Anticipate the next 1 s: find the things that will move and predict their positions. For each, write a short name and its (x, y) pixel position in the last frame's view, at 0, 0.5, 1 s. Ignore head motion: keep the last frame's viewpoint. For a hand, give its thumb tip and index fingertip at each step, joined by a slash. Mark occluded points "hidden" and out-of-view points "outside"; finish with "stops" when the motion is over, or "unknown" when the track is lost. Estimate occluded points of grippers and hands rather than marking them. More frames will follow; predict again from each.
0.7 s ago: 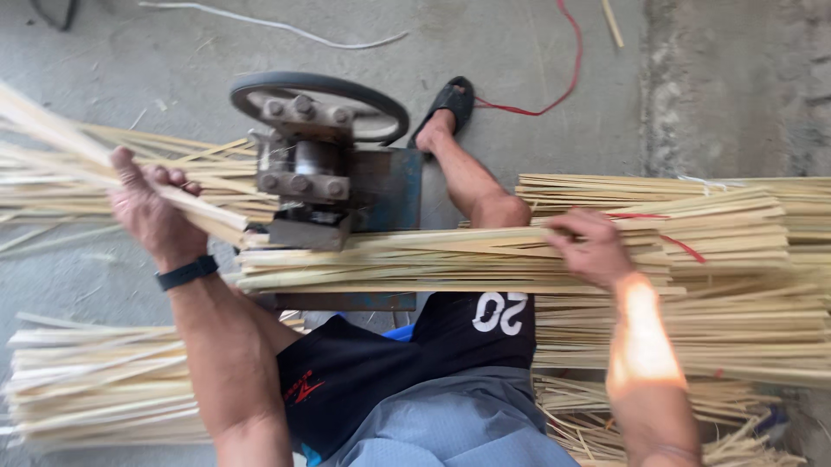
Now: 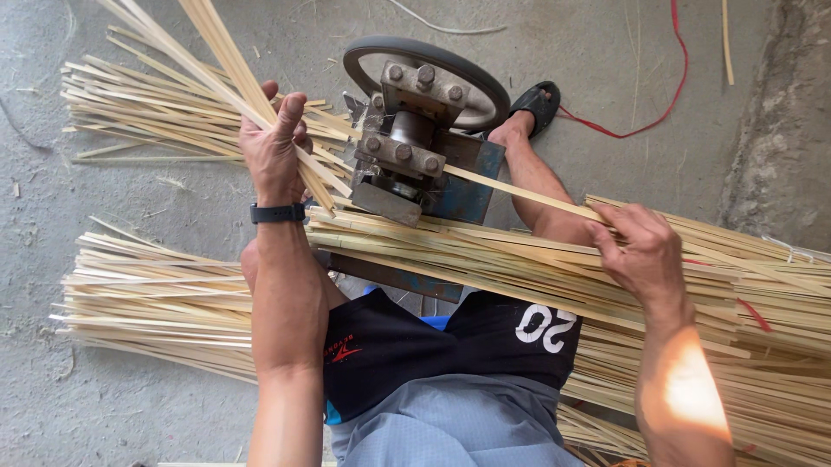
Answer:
bunch of split bamboo strips: (244, 88) (254, 103) (244, 103)
single bamboo strip: (517, 191) (360, 139) (246, 99)
left hand: (291, 98)/(272, 85) (285, 94)/(282, 82) (261, 91)/(271, 90)
right hand: (591, 226)/(595, 207) (511, 249)/(516, 235) (616, 268)/(621, 257)

